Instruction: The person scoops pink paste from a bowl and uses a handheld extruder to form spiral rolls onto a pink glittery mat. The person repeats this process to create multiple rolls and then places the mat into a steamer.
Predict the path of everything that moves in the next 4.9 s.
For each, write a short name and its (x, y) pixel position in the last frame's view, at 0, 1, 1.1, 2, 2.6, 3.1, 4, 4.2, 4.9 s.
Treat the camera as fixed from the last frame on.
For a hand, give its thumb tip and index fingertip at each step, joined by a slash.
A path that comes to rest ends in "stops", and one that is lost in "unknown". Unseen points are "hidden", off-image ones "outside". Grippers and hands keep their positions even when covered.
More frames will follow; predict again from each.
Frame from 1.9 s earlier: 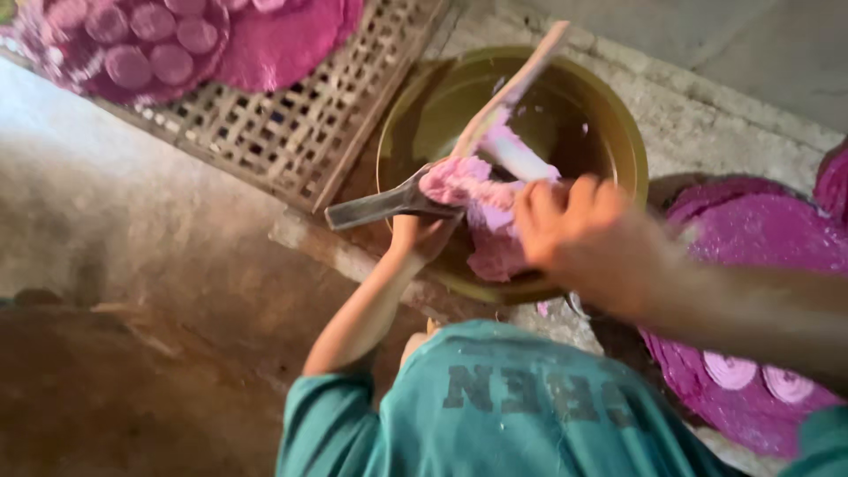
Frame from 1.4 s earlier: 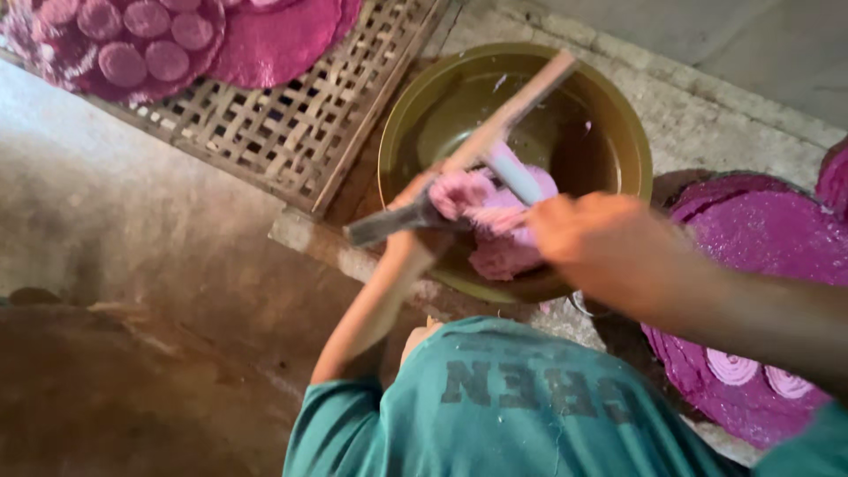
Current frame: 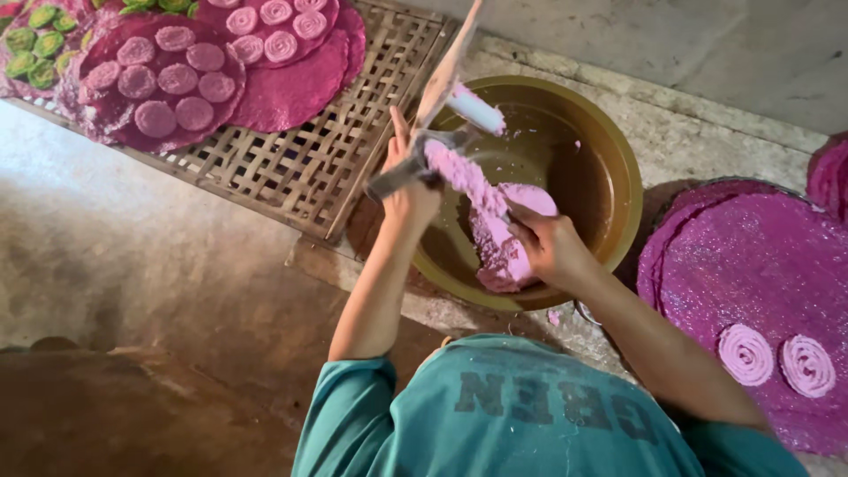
wooden dough press with copper nozzle: (427, 146) (724, 454) (736, 462) (758, 378) (757, 363) (781, 361) (780, 387) (816, 374) (782, 393)
thin wooden scoop stick: (488, 201) (513, 290) stops
left hand: (451, 165)/(402, 118) (700, 455)/(708, 438) (688, 454)/(720, 451) (697, 277)/(726, 270) (670, 251)/(700, 262) (680, 230)/(721, 252) (677, 260)/(721, 273) (700, 242)/(744, 263) (688, 256)/(724, 278)
right hand: (517, 233)/(513, 211) outside outside (817, 436)/(808, 475) (810, 421)/(759, 442) (846, 421)/(798, 444) (846, 448)/outside outside/(845, 467) outside

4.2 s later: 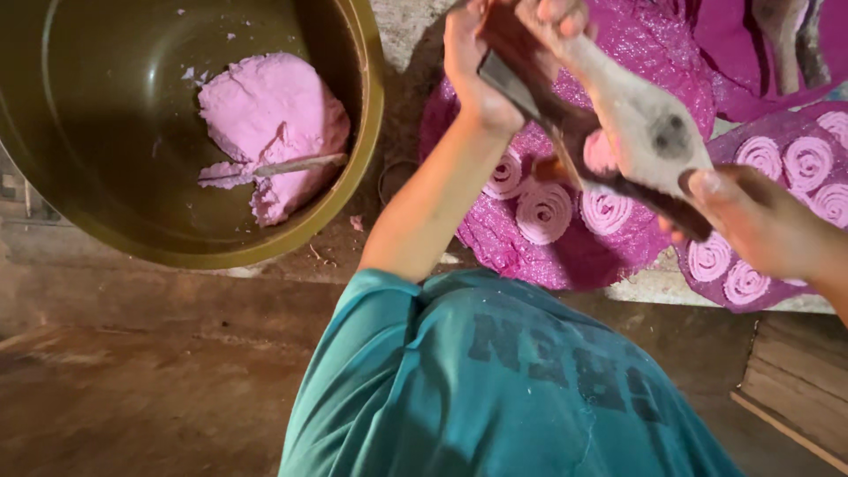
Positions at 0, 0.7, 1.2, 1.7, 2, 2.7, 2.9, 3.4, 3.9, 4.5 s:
wooden dough press with copper nozzle: (620, 139) (584, 175) (638, 167) (661, 151) (703, 186) (719, 201) (718, 203) (713, 205) (726, 204) (621, 160)
round pink glittery mat: (572, 135) (572, 135) (572, 135) (572, 135) (572, 135) (572, 135) (572, 135) (572, 135) (569, 134) (597, 134)
left hand: outside/(512, 14) (442, 30)/(491, 48) (526, 124)/(560, 95) (546, 145)/(557, 133) (535, 136)/(543, 123) (524, 131)/(531, 112) (521, 130)/(528, 113) outside (472, 74)/(452, 7) (479, 141)/(438, 71)
right hand: (696, 180)/(668, 220) (660, 203)/(632, 253) (720, 213)/(672, 251) (715, 213)/(662, 224) (739, 260)/(666, 215) (740, 276)/(657, 221) (736, 278)/(653, 227) (729, 280)/(656, 224) (737, 282)/(661, 224) (678, 222)/(606, 224)

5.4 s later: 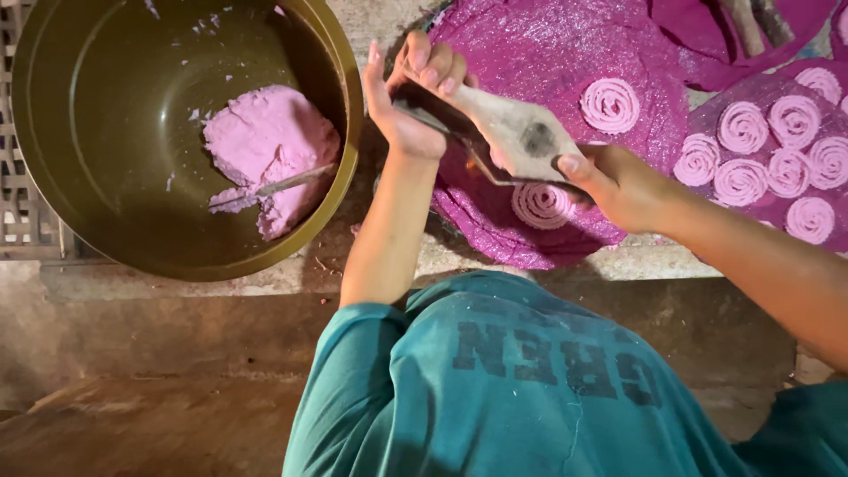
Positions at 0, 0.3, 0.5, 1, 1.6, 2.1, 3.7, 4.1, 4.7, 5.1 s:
wooden dough press with copper nozzle: (510, 139) (530, 124) (503, 139) (511, 122) (522, 95) (560, 149) (519, 117) (562, 183) (597, 122) (604, 114)
left hand: (376, 48)/(417, 72) (382, 33)/(426, 54) (352, 46)/(403, 65) (351, 21)/(407, 39) outside/(433, 17) (421, 57)/(463, 76) unknown
right hand: (568, 155)/(568, 177) (587, 140)/(586, 167) (566, 156)/(570, 185) (571, 139)/(569, 168) (581, 113)/(589, 152) (623, 158)/(631, 206) (597, 153)/(594, 191) (624, 206)/(613, 250) (652, 152)/(643, 182) (662, 150)/(627, 185)

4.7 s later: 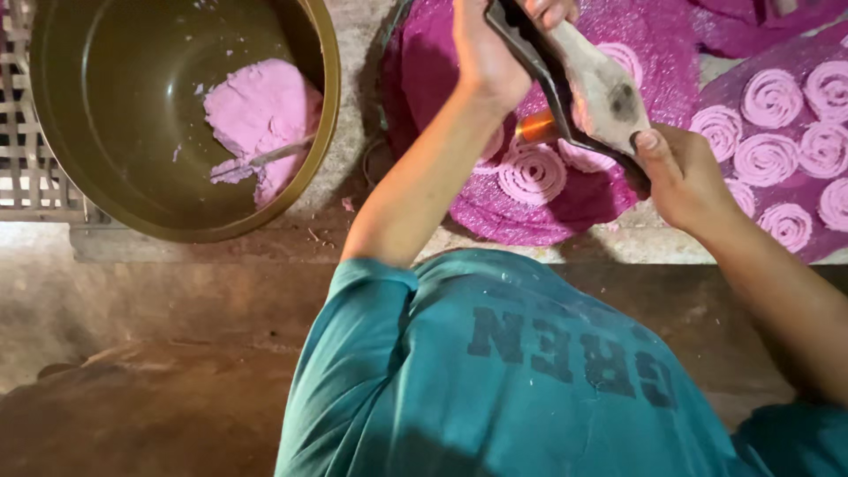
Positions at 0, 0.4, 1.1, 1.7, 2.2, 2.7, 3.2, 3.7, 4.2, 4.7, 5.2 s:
wooden dough press with copper nozzle: (590, 99) (600, 95) (696, 125) (719, 156) (473, 232) (308, 238) (318, 234) (304, 297) (225, 353) (82, 158) (118, 149)
thin wooden scoop stick: (265, 159) (265, 159) (265, 159) (265, 159) (265, 159) (265, 159) (265, 159) (265, 159) (265, 159) (265, 159) (191, 108)
left hand: outside (508, 141)/(518, 121) (498, 104)/(506, 99) (289, 68)/(288, 54) (480, 192)/(490, 151) (352, 197)/(340, 181) (356, 197)/(350, 186) (382, 307)/(386, 301) (291, 264)/(322, 235) (113, 205)/(130, 181) (159, 167)/(143, 158)
right hand: (647, 129)/(643, 165) (659, 128)/(628, 168) (739, 182)/(660, 187) (752, 218)/(681, 202) (566, 214)/(543, 209) (516, 157)/(515, 149) (522, 132)/(528, 120) (390, 311)/(378, 235) (329, 385)/(355, 344) (212, 72)/(185, 47) (255, 114)/(249, 104)

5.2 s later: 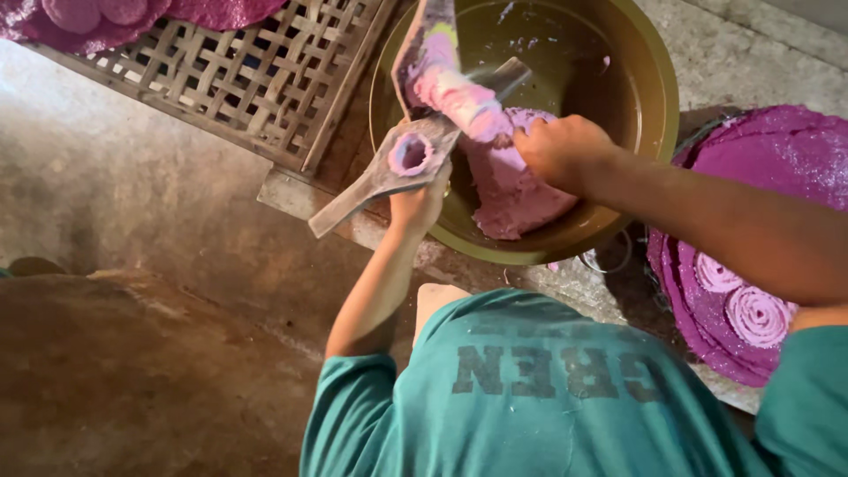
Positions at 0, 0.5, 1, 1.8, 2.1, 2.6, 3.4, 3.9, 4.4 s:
wooden dough press with copper nozzle: (421, 133) (425, 121) (514, 180) (492, 189) (496, 169) (451, 118) (446, 62) (706, 282) (725, 368)
thin wooden scoop stick: (504, 134) (534, 214) (582, 180) (563, 228) (546, 215) (531, 188) (551, 193) (579, 208) (579, 208)
left hand: (443, 164)/(434, 149) (449, 145)/(424, 111) (519, 207)/(504, 145) (512, 209)/(497, 152) (512, 191)/(500, 134) (460, 120)/(438, 100) (471, 134)/(466, 107) (647, 300)/(664, 270) (690, 375)/(695, 350)
right hand: (537, 160)/(533, 149) (555, 260)/(536, 242) (623, 195)/(609, 183) (603, 247)/(595, 226) (575, 221)/(592, 214) (552, 216)/(531, 168) (575, 189)/(566, 140) outside (800, 416)/outside

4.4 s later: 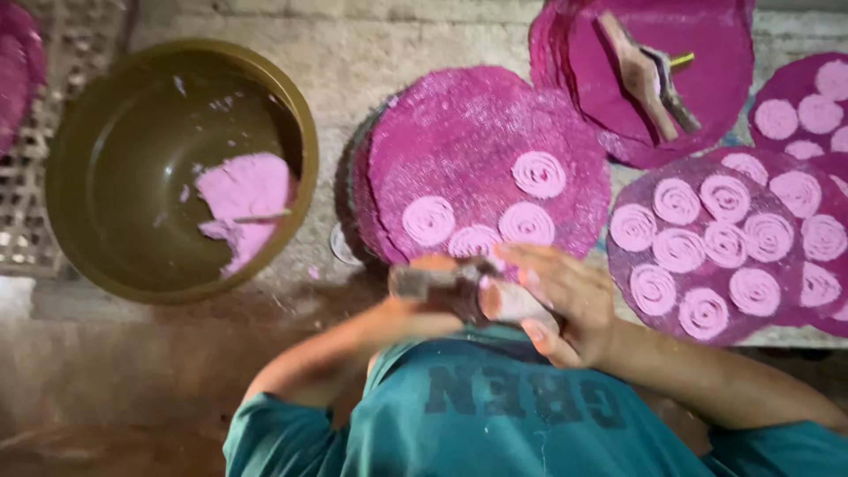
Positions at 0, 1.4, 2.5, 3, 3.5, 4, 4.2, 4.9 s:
wooden dough press with copper nozzle: (488, 297) (585, 178) (624, 171) (574, 181) (535, 164) (543, 153) (535, 174) (559, 189)
left hand: (494, 313)/(494, 288) (434, 114)/(483, 96) (341, 146)/(337, 123) (453, 124)/(472, 100) (405, 103)/(441, 99) (406, 85)/(438, 87) (394, 109)/(433, 105) (425, 113)/(458, 114)
right hand: (525, 315)/(520, 259) (672, 200)/(639, 221) (700, 213)/(629, 204) (652, 195)/(615, 219) (606, 182)/(600, 205) (625, 175)/(647, 214) (618, 195)/(640, 241) (635, 210)/(630, 256)

